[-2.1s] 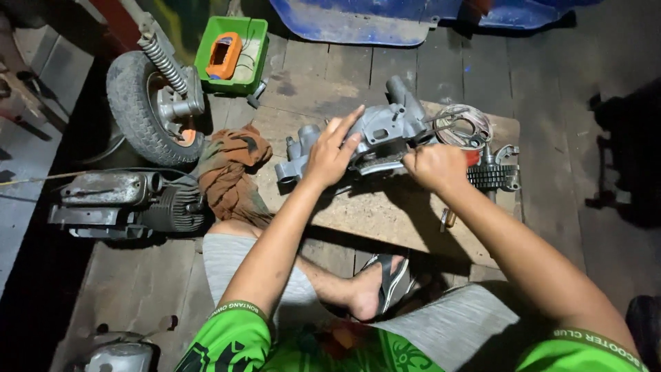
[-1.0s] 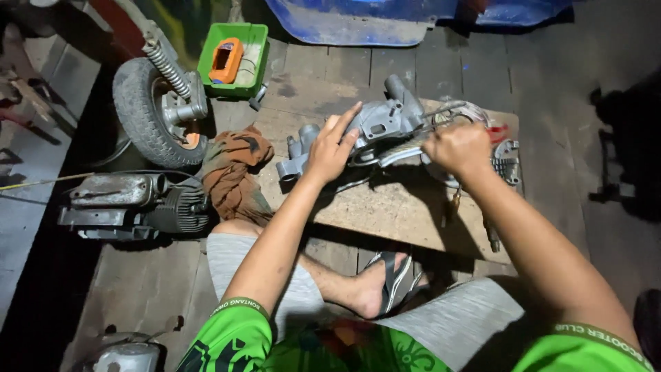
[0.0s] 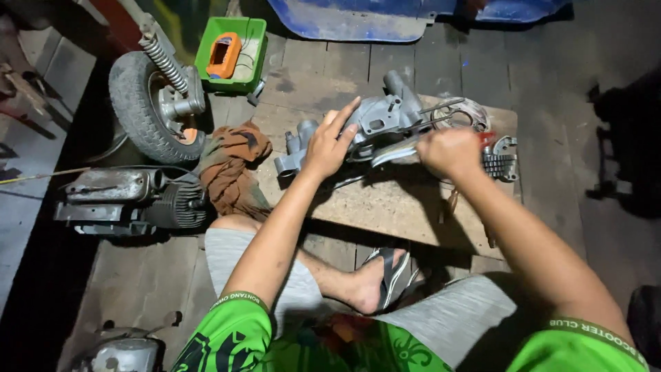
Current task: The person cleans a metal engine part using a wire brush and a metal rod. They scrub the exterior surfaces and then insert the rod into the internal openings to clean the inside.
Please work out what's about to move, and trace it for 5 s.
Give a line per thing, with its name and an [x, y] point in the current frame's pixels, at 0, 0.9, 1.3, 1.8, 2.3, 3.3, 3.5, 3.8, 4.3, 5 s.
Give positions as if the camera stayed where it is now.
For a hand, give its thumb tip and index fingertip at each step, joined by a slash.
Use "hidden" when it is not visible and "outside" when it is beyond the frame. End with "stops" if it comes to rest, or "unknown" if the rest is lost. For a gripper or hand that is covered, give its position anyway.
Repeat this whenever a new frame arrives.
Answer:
wire brush with red handle: [413, 149] [430, 154] [381, 212] [390, 199] [366, 183] [329, 206] [329, 208] [360, 185] [361, 180] [345, 210]
left hand: [354, 126]/[358, 99] [355, 126]/[359, 100] [355, 126]/[358, 100] [370, 139]/[358, 98] [372, 140]/[359, 97] [370, 139]/[357, 98] [369, 139]/[357, 98] [368, 140]/[356, 100] [373, 138]/[359, 99] [367, 141]/[356, 100]
right hand: [423, 148]/[438, 151] [435, 148]/[453, 160] [387, 220]/[403, 214] [399, 206]/[413, 202] [389, 194]/[369, 172] [335, 210]/[329, 217] [336, 221]/[330, 206] [363, 200]/[364, 181] [363, 194]/[365, 177] [351, 218]/[347, 208]

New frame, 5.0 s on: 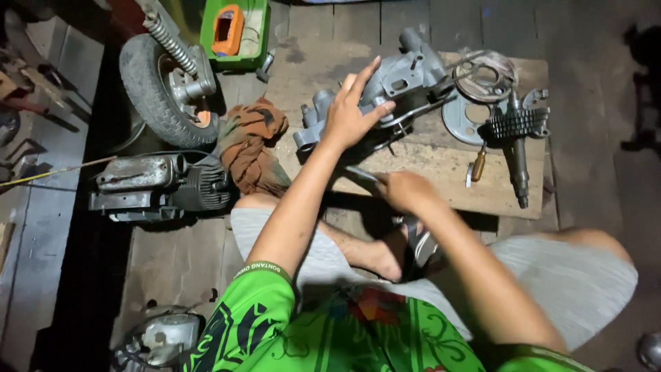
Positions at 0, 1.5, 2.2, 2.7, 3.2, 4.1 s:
grey metal engine casing: [379, 93] [391, 105] [393, 119] [378, 126] [392, 125] [399, 141]
wire brush with red handle: [370, 178] [439, 111] [503, 69] [501, 69] [501, 87] [487, 95]
left hand: [391, 103]/[377, 60] [410, 127]/[382, 89] [433, 153]/[411, 115] [438, 163]/[415, 124] [452, 165]/[441, 127] [357, 128]/[345, 110]
right hand: [377, 185]/[371, 177] [460, 134]/[460, 140] [489, 90]/[496, 112] [495, 87]/[507, 112] [479, 98]/[496, 115] [471, 114]/[484, 121]

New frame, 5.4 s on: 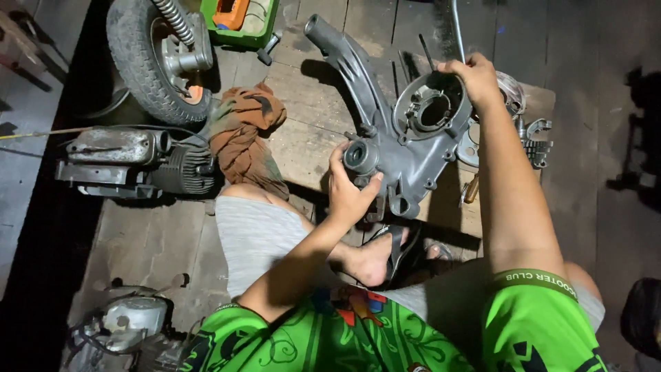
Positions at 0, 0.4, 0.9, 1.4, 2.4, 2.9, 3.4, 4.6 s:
grey metal engine casing: [398, 139] [405, 136] [387, 140] [385, 142] [382, 138] [379, 140] [379, 149] [380, 148]
wire brush with red handle: [460, 46] [470, 58] [473, 84] [458, 83] [384, 104] [382, 101] [410, 122] [391, 140]
left hand: [377, 177]/[344, 144] [396, 172]/[374, 133] [368, 161]/[358, 118] [365, 167]/[353, 123] [362, 182]/[347, 141] stops
right hand: [442, 67]/[454, 65] [449, 77]/[478, 79] [442, 94]/[464, 104] [436, 99]/[458, 109] [398, 118]/[404, 114] [404, 108]/[407, 114] [418, 152]/[417, 132] [402, 173]/[400, 153]

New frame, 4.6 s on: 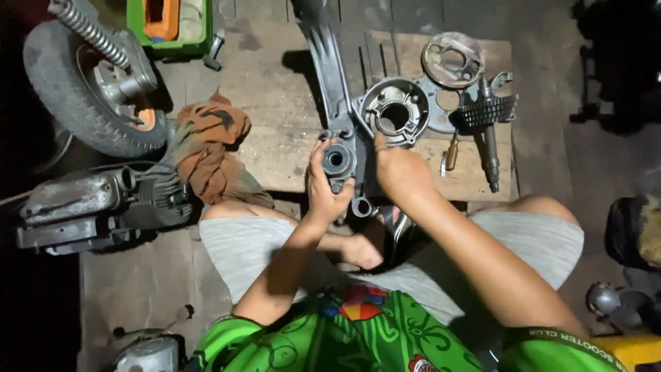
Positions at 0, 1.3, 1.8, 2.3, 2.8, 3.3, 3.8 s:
wire brush with red handle: [368, 128] [366, 112] [378, 142] [376, 98] [366, 106] [362, 104] [371, 79]
right hand: [386, 159]/[380, 138] [384, 136]/[376, 120] [392, 182]/[387, 152] [383, 119]/[380, 104] [367, 133]/[377, 132] [363, 124]/[372, 126] [364, 95]/[371, 99]

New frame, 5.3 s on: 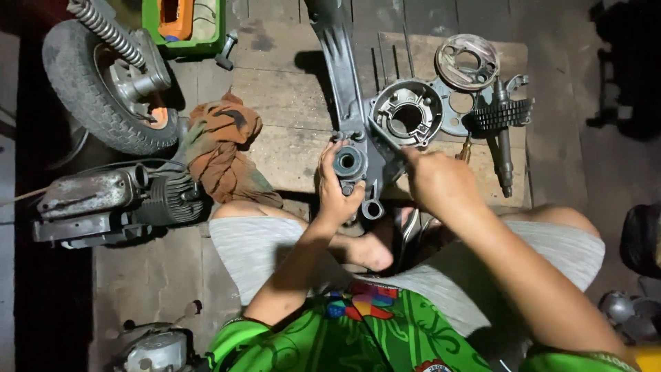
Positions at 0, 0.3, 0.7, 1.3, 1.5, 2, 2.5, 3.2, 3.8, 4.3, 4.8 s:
wire brush with red handle: [396, 145] [393, 143] [395, 154] [383, 135] [384, 137] [390, 149] [381, 133] [381, 130] [386, 131] [400, 125] [400, 149]
right hand: [419, 174]/[406, 162] [416, 155]/[412, 157] [415, 185]/[405, 178] [402, 161]/[393, 155] [400, 161]/[393, 156] [406, 168]/[397, 163] [398, 165]/[389, 150] [399, 171]/[391, 148] [405, 163]/[392, 141] [416, 161]/[408, 140] [420, 175]/[412, 158]

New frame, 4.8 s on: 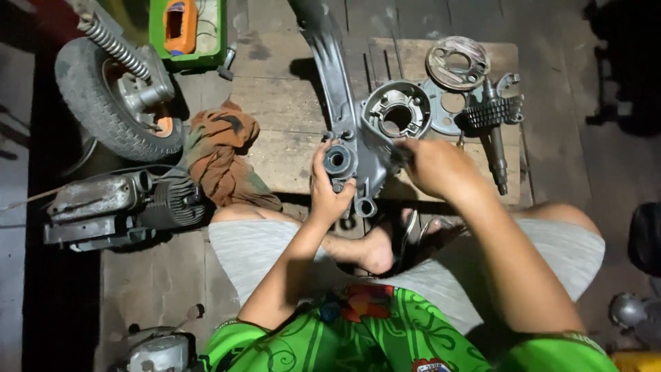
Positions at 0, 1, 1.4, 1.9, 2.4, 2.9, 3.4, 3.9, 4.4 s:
wire brush with red handle: [388, 147] [384, 149] [376, 137] [373, 144] [382, 135] [378, 146] [370, 142] [381, 139] [384, 153]
right hand: [408, 171]/[401, 155] [400, 166]/[395, 168] [388, 156]/[385, 154] [385, 166]/[384, 158] [409, 157]/[399, 151] [390, 167]/[389, 168] [385, 165]/[382, 157] [398, 169]/[390, 156] [397, 171]/[393, 170]

